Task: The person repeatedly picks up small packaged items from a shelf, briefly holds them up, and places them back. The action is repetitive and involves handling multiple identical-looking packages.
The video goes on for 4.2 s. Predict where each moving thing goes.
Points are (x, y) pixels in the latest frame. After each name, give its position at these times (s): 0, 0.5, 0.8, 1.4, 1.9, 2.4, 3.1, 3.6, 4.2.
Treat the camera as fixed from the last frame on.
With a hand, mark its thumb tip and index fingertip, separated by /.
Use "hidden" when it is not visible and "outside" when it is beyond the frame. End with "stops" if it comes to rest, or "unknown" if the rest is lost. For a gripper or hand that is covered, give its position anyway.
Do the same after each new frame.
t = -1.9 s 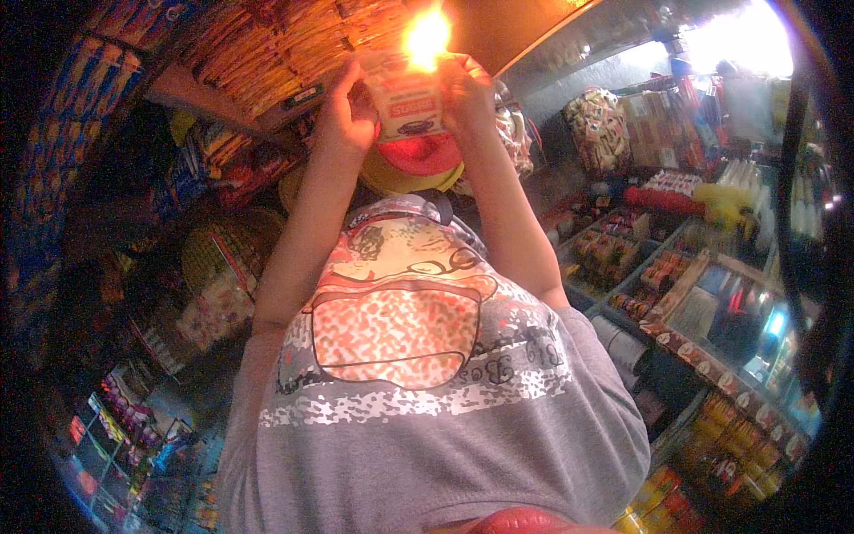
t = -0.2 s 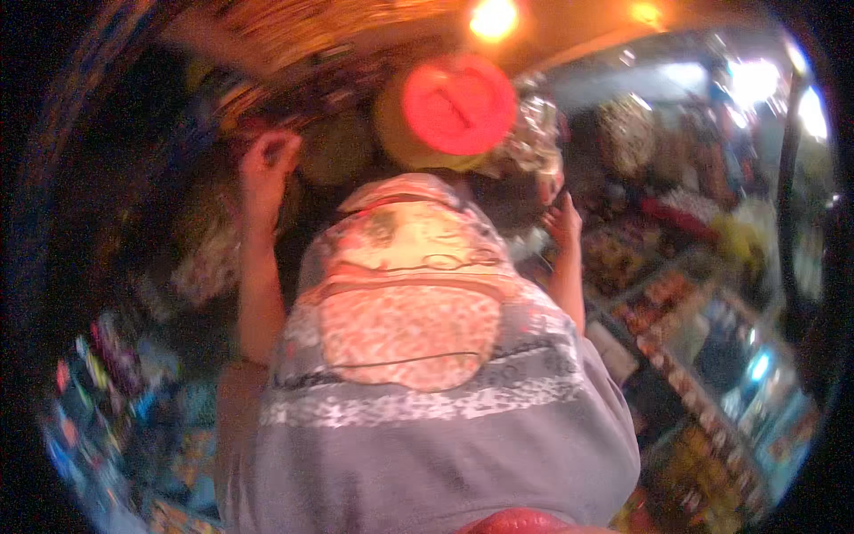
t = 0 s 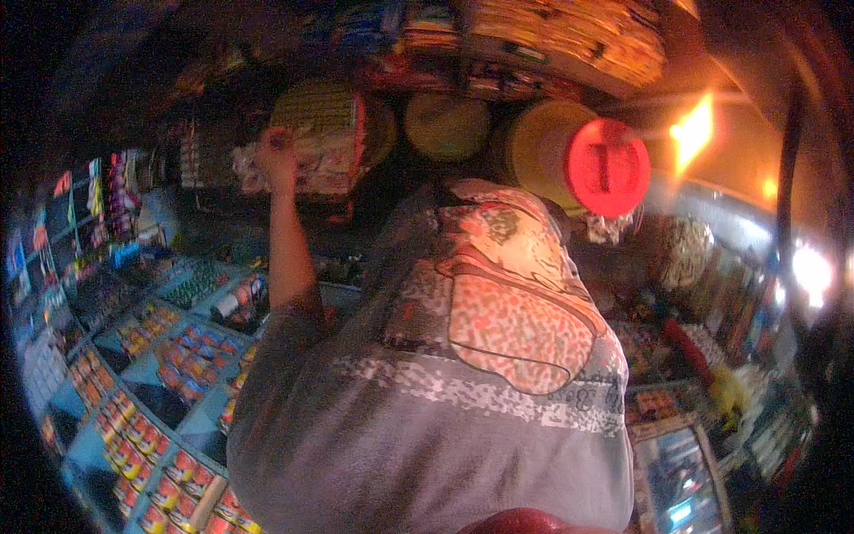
small sugar packet: hidden hidden (318, 152) (345, 149) (391, 119) (377, 128) (381, 133) (501, 105) (575, 112)
left hand: (291, 144)/(282, 146) (338, 168)/(331, 158) (344, 151)/(339, 151) (338, 135)/(337, 148) (355, 116)/(359, 109) (340, 119)/(341, 112) (351, 130)/(349, 117) (470, 59)/(482, 51) (554, 58)/(559, 51)
right hand: (602, 264)/(597, 270) (592, 245)/(591, 247) (590, 227)/(588, 225) (517, 163)/(514, 141) (395, 140)/(388, 97) (402, 98)/(396, 96) (403, 110)/(402, 101) (545, 78)/(542, 74) (641, 105)/(636, 98)

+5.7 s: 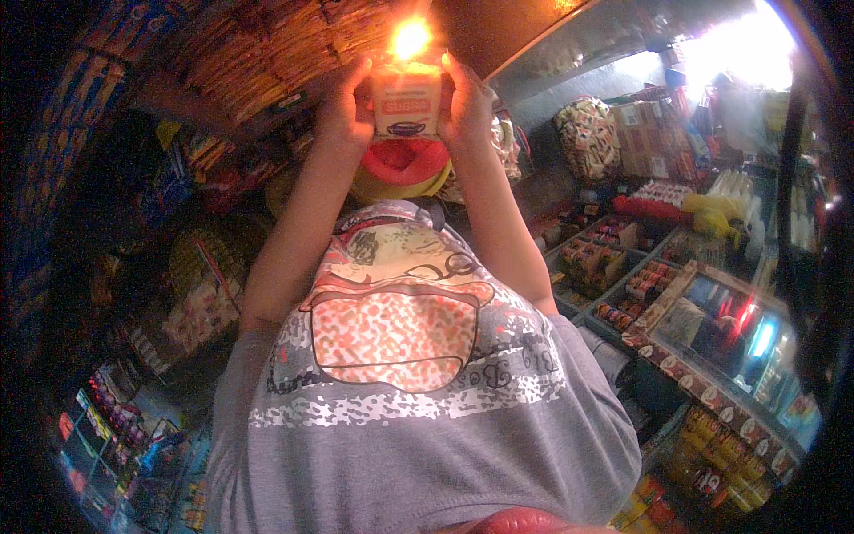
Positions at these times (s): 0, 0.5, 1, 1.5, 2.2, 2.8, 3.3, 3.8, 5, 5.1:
small sugar packet: (406, 100) (391, 98) (401, 122) (493, 181) hidden hidden hidden hidden hidden hidden
small sugar packet: hidden hidden hidden hidden hidden (186, 311) (164, 284) (200, 238) (202, 242) (200, 247)
left hand: (364, 63)/(377, 55) (340, 67)/(352, 62) (361, 72)/(382, 74) (459, 181)/(469, 146) (213, 279)/(208, 286) (186, 306)/(182, 314) (145, 286)/(149, 288) (188, 257)/(176, 243) stops
right hand: (452, 59)/(441, 59) (428, 54)/(421, 56) (443, 75)/(422, 66) (503, 190)/(497, 170) (523, 183)/(520, 184) (466, 203)/(465, 203) (221, 263)/(190, 227) (209, 242)/(196, 218) (201, 213)/(192, 208) (203, 225)/(195, 219)

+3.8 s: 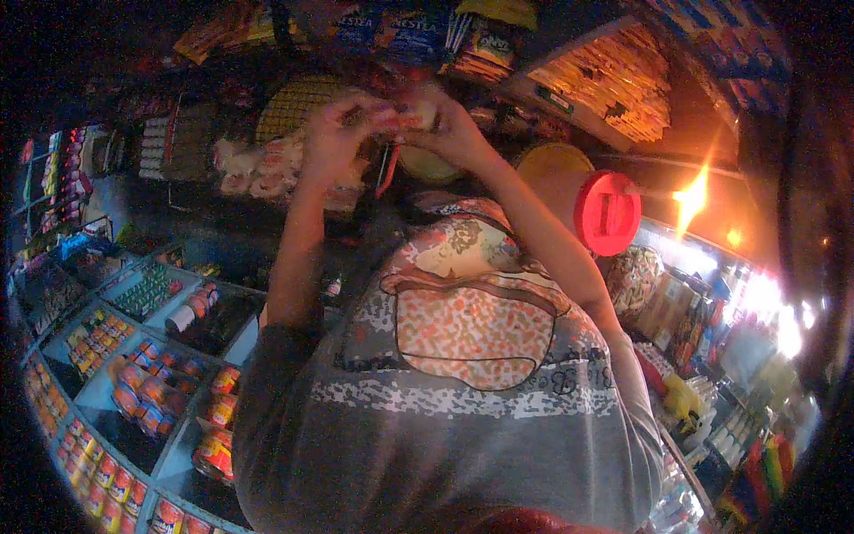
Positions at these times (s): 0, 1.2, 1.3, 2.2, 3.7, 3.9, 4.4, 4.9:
small sugar packet: (406, 116) (401, 121) (399, 123) (545, 157) (607, 181) (601, 171) (577, 155) (585, 181)
left hand: (384, 119)/(381, 95) (365, 119)/(372, 103) (372, 122)/(379, 103) (535, 107)/(539, 100) (602, 118)/(606, 119) (601, 112)/(602, 108) (567, 83)/(572, 92) (597, 115)/(604, 126)
right hand: (406, 128)/(409, 95) (433, 100)/(425, 86) (427, 111)/(420, 97) (593, 154)/(587, 149) (659, 193)/(655, 183) (654, 181)/(650, 171) (634, 156)/(634, 148) (656, 203)/(639, 172)

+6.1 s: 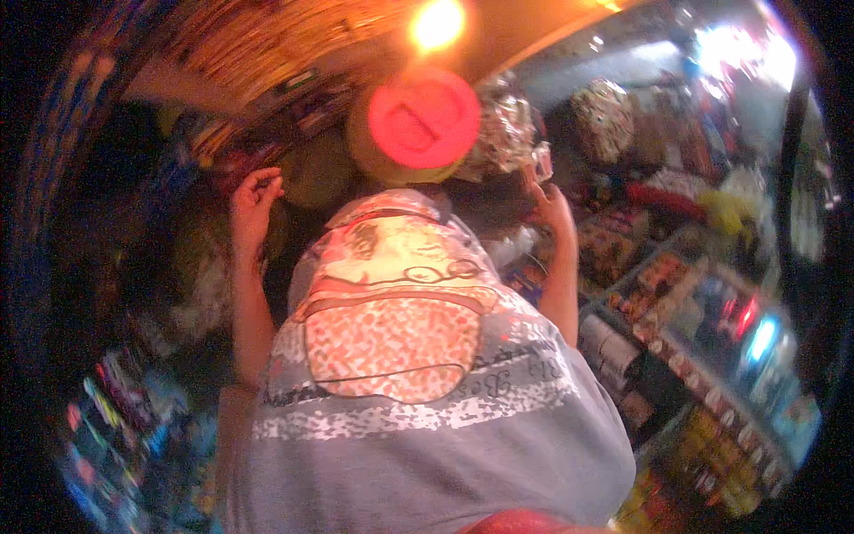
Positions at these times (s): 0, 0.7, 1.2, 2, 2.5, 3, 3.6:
small sugar packet: hidden hidden hidden (215, 263) (191, 262) (221, 222) (224, 223)
left hand: (278, 179)/(278, 172) (215, 267)/(205, 262) (218, 264)/(207, 260) (214, 264)/(210, 267) (169, 267)/(179, 272) (208, 232)/(202, 222) (202, 239)/(206, 226)
right hand: (532, 189)/(533, 189) (304, 411)/(272, 363) (239, 396)/(216, 363) (335, 149)/(330, 142) (244, 236)/(215, 199) (229, 221)/(215, 206) (218, 196)/(220, 189)

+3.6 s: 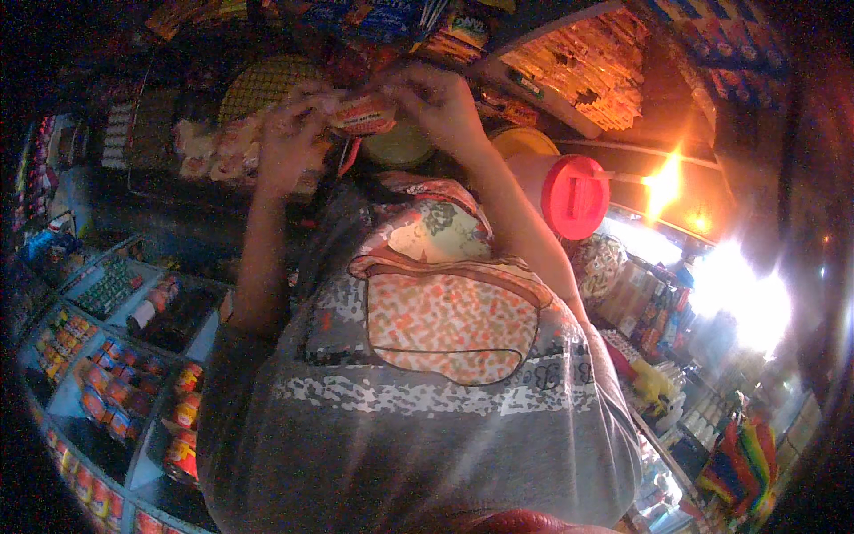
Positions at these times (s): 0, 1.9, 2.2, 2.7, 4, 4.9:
small sugar packet: (363, 115) (545, 147) (546, 139) (556, 140) (558, 130) (593, 201)
left hand: (329, 106)/(338, 98) (540, 94)/(539, 90) (546, 94)/(546, 80) (547, 109)/(554, 94) (551, 75)/(554, 70) (585, 183)/(588, 173)
right hand: (389, 90)/(388, 86) (604, 149)/(597, 143) (597, 142)/(591, 136) (602, 145)/(599, 137) (616, 138)/(610, 132) (603, 202)/(603, 182)

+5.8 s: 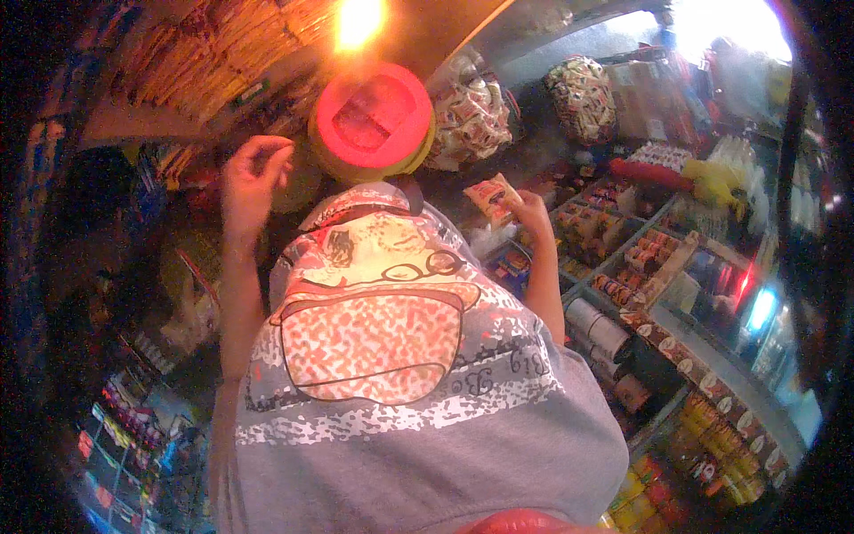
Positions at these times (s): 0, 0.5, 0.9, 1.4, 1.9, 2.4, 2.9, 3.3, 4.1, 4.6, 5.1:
small sugar packet: hidden hidden (202, 294) (177, 277) (203, 236) (199, 239) (210, 247) (219, 204) (295, 141) (301, 114) (336, 107)
left hand: (288, 153)/(287, 142) (205, 323)/(198, 328) (207, 294)/(195, 293) (154, 288)/(166, 285) (197, 256)/(186, 250) (181, 265)/(179, 256) (195, 263)/(188, 255) (181, 199)/(190, 184) (252, 110)/(252, 103) (258, 99)/(266, 85) (283, 77)/(291, 64)
right hand: (504, 201)/(507, 200) (515, 199)/(521, 196) (471, 189)/(473, 183) (240, 249)/(206, 207) (212, 237)/(196, 220) (192, 201)/(189, 197) (203, 220)/(197, 210) (210, 169)/(209, 170) (313, 83)/(313, 81) (326, 60)/(324, 61) (366, 58)/(359, 54)

